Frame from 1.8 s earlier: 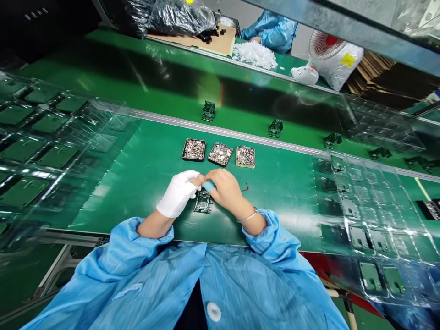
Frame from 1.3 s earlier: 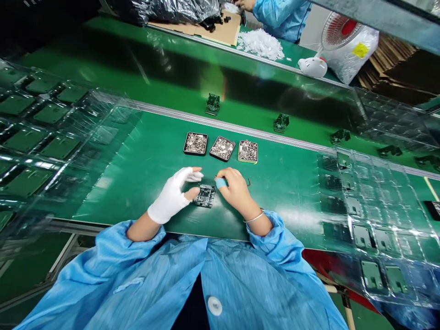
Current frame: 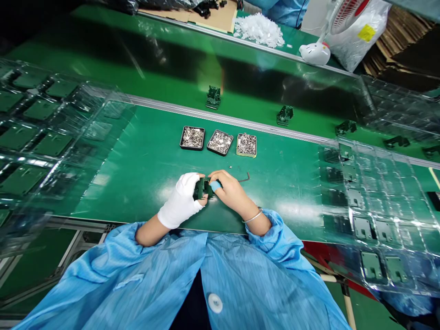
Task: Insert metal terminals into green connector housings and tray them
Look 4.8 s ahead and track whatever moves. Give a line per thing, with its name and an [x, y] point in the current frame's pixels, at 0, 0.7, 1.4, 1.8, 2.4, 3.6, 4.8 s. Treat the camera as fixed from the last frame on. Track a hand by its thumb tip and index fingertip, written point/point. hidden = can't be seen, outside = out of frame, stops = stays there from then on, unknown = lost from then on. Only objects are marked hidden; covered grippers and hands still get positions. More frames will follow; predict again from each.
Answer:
thin L-shaped metal tool: [242, 180] [242, 180] [231, 183] [228, 185] [231, 191] [239, 184] [239, 184]
left hand: [205, 194]/[204, 179] [198, 185]/[195, 191] [203, 198]/[202, 180] [203, 198]/[201, 181] [204, 199]/[201, 181] [203, 195]/[202, 173] [204, 180]/[209, 175]
right hand: [215, 185]/[209, 185] [207, 189]/[200, 189] [235, 187]/[225, 186] [227, 190]/[216, 190] [225, 196]/[216, 193] [258, 152]/[251, 149] [212, 181]/[206, 180]

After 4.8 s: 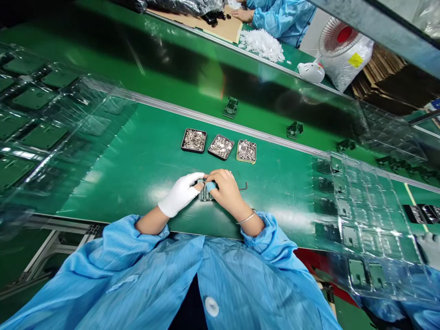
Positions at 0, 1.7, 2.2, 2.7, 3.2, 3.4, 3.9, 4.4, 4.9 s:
green connector housing: [206, 192] [173, 109] [168, 87] [182, 92] stops
green connector housing: hidden hidden hidden hidden hidden hidden [132, 171] [196, 186] [197, 186]
left hand: [205, 183]/[209, 178] [174, 117]/[168, 103] [176, 89]/[170, 84] unknown
right hand: [212, 184]/[206, 183] [209, 190]/[211, 169] [211, 195]/[204, 177] [212, 192]/[205, 179] [213, 191]/[207, 181] [214, 191]/[207, 181] [194, 195]/[190, 174] [198, 197]/[196, 171] [203, 192]/[201, 170]

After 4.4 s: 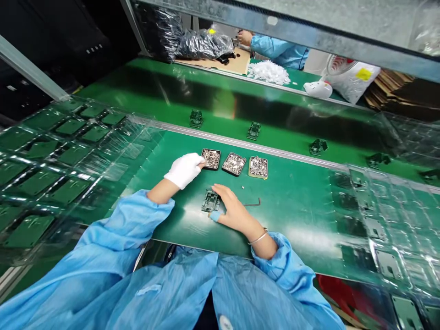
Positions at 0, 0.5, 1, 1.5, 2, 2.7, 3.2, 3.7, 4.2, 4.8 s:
left hand: [202, 164]/[202, 169] [208, 160]/[206, 162] [205, 152]/[206, 157] [209, 161]/[208, 164] [208, 158]/[207, 161] [219, 165]/[218, 166] [207, 157]/[206, 161] [217, 188]/[215, 189] [209, 206]/[208, 208] [208, 210]/[205, 213]
right hand: [213, 213]/[211, 187] [217, 207]/[216, 186] [218, 205]/[216, 187] [221, 205]/[216, 188] [222, 205]/[215, 187] [219, 174]/[220, 163] [224, 170]/[222, 169] [219, 189]/[218, 187] [214, 209]/[212, 208] [214, 214]/[209, 214]

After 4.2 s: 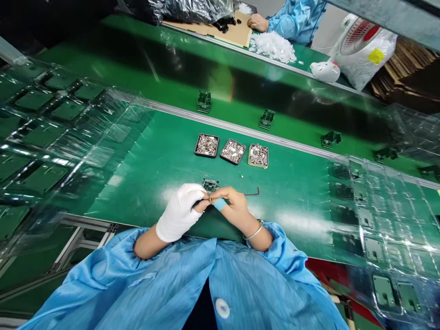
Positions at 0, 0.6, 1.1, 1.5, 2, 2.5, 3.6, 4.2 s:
green connector housing: [210, 186] [210, 186] [210, 186] [210, 186] [210, 186] [210, 186] [211, 197] [212, 197]
left hand: [208, 197]/[206, 198] [206, 200]/[203, 203] [206, 197]/[206, 197] [209, 199]/[209, 199] [211, 198]/[209, 199] [206, 202]/[204, 205] [214, 201]/[215, 186] [216, 202]/[217, 187]
right hand: [212, 199]/[210, 198] [213, 204]/[207, 204] [220, 206]/[208, 201] [216, 201]/[211, 198] [218, 203]/[211, 199] [211, 203]/[209, 203] [223, 194]/[219, 196] [223, 193]/[220, 195]

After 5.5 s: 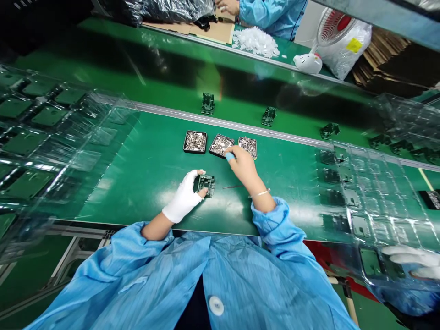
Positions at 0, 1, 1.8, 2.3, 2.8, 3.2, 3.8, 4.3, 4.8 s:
green connector housing: [204, 185] [204, 187] [204, 187] [204, 188] [205, 189] [205, 190] [206, 198] [205, 183] [209, 191]
thin L-shaped metal tool: [268, 190] [268, 190] [268, 190] [268, 190] [268, 190] [268, 190] [268, 190] [247, 185] [229, 186]
left hand: [205, 188]/[202, 173] [191, 174]/[195, 169] [203, 172]/[205, 175] [212, 190]/[206, 195] [208, 195]/[203, 176] [208, 193]/[208, 179] [202, 187]/[203, 188] [206, 187]/[203, 171] [205, 199]/[205, 178]
right hand: [228, 155]/[222, 155] [232, 148]/[222, 143] [203, 171]/[203, 173] [208, 189]/[209, 191] [220, 183]/[216, 186] [219, 186]/[212, 187] [215, 191]/[207, 190] [223, 185]/[217, 185] [237, 190]/[226, 188]

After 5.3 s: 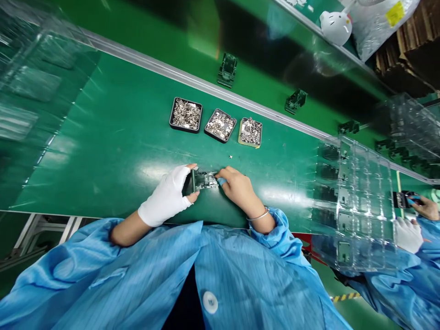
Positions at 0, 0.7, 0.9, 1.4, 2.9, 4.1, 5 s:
green connector housing: [204, 181] [202, 181] [203, 174] [195, 179] [201, 179] [203, 179] [145, 45]
thin L-shaped metal tool: [223, 176] [247, 176] stops
left hand: [197, 191]/[197, 168] [200, 193]/[196, 173] [200, 197]/[193, 163] [195, 188]/[192, 163] [197, 173]/[202, 163] [199, 171]/[200, 159] [154, 61]/[139, 39]
right hand: [227, 182]/[216, 179] [223, 177]/[219, 179] [208, 185]/[207, 182] [260, 141]/[256, 139] [208, 172]/[202, 172] [204, 171]/[200, 165] [208, 181]/[211, 155]

